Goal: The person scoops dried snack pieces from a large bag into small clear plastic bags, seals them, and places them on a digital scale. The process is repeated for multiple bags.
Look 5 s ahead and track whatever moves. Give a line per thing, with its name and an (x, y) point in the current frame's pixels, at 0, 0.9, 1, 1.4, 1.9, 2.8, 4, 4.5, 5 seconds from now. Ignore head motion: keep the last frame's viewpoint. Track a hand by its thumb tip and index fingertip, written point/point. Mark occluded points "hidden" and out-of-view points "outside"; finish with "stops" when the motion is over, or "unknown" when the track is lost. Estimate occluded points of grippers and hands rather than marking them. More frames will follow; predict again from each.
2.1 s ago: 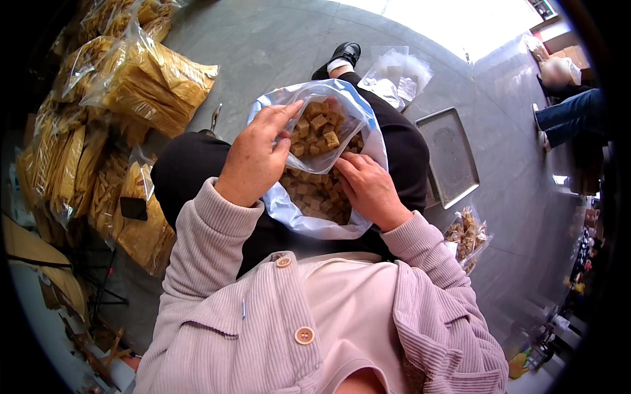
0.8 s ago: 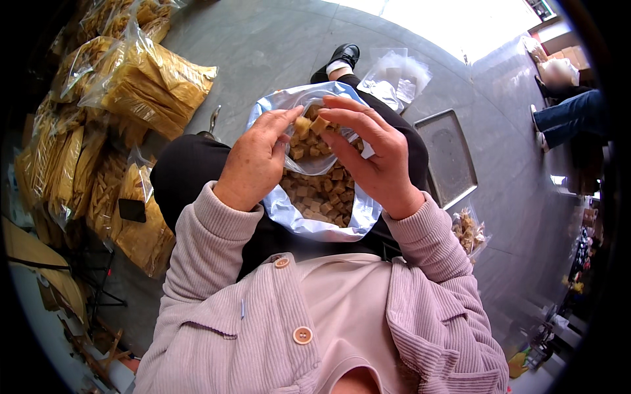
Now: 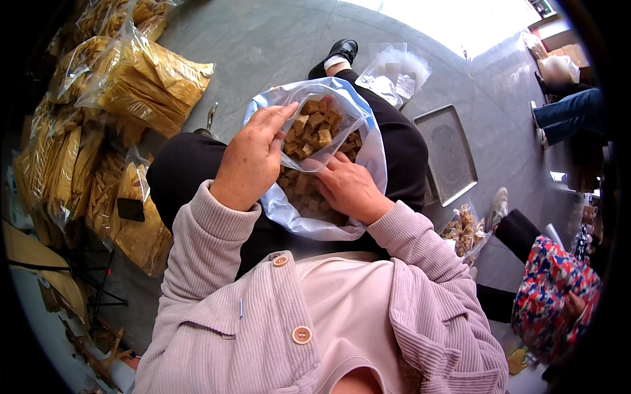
right hand: (321, 183)/(308, 165) (340, 139)/(344, 116) (356, 144)/(360, 132) (319, 191)/(314, 174) (322, 173)/(321, 154) (345, 168)/(333, 153) (335, 166)/(325, 152) (343, 159)/(344, 149) (332, 212)/(332, 195)

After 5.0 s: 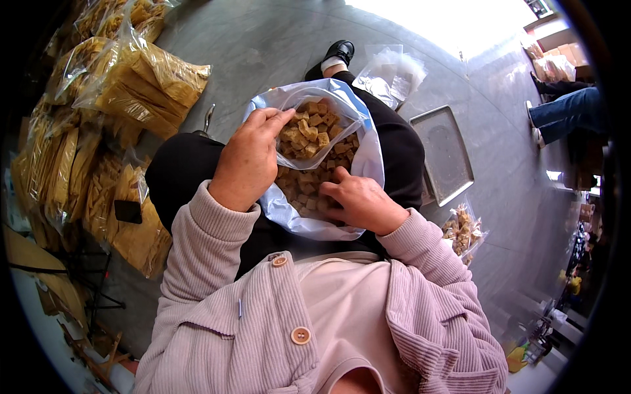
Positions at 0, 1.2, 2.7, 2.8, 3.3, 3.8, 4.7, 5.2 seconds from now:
small clear zip bag of snack cubes: (313, 128) (304, 130) (310, 127) (310, 127) (311, 127) (308, 127) (482, 155) (461, 155)
left hand: (268, 138)/(289, 110) (272, 140)/(290, 108) (271, 140)/(289, 109) (271, 141)/(290, 108) (270, 140)/(290, 108) (267, 137)/(287, 104) (351, 136)/(360, 125) (326, 143)/(347, 115)
right hand: (330, 213)/(330, 196) (345, 146)/(333, 92) (317, 214)/(314, 206) (318, 213)/(315, 205) (323, 207)/(315, 198) (334, 123)/(336, 103) (502, 164)/(502, 164) (477, 161)/(475, 163)

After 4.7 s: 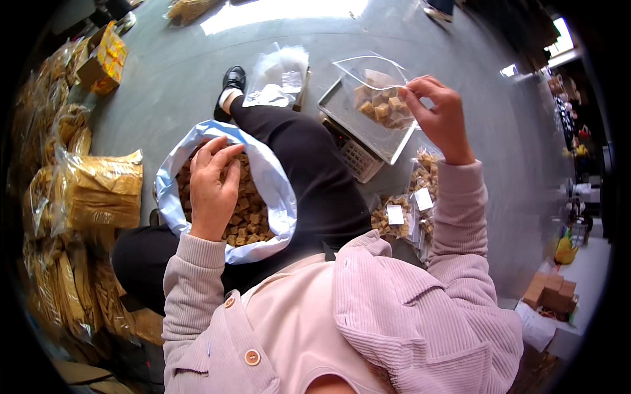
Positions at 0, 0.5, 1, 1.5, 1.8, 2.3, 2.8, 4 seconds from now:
small clear zip bag of snack cubes: (380, 97) (382, 106) (373, 111) stops
right hand: (401, 93)/(403, 93) (398, 103)/(398, 105) (387, 124)/(389, 120) (395, 121)/(395, 116) (399, 112)/(399, 108) (374, 111)/(371, 105) (365, 114)/(363, 110) (244, 222)/(236, 203)

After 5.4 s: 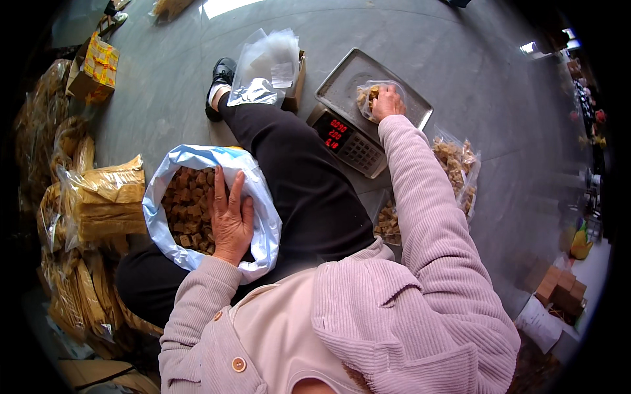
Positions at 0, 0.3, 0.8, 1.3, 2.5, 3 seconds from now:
left hand: (248, 199)/(243, 175) (249, 200)/(244, 175) (248, 199)/(243, 174) (249, 199)/(243, 175) (246, 199)/(243, 173) (248, 243)/(251, 225)
right hand: (379, 97)/(381, 90) (376, 95)/(375, 89) (379, 98)/(377, 91) (377, 102)/(376, 92) (300, 130)/(286, 119) (335, 106)/(342, 83)

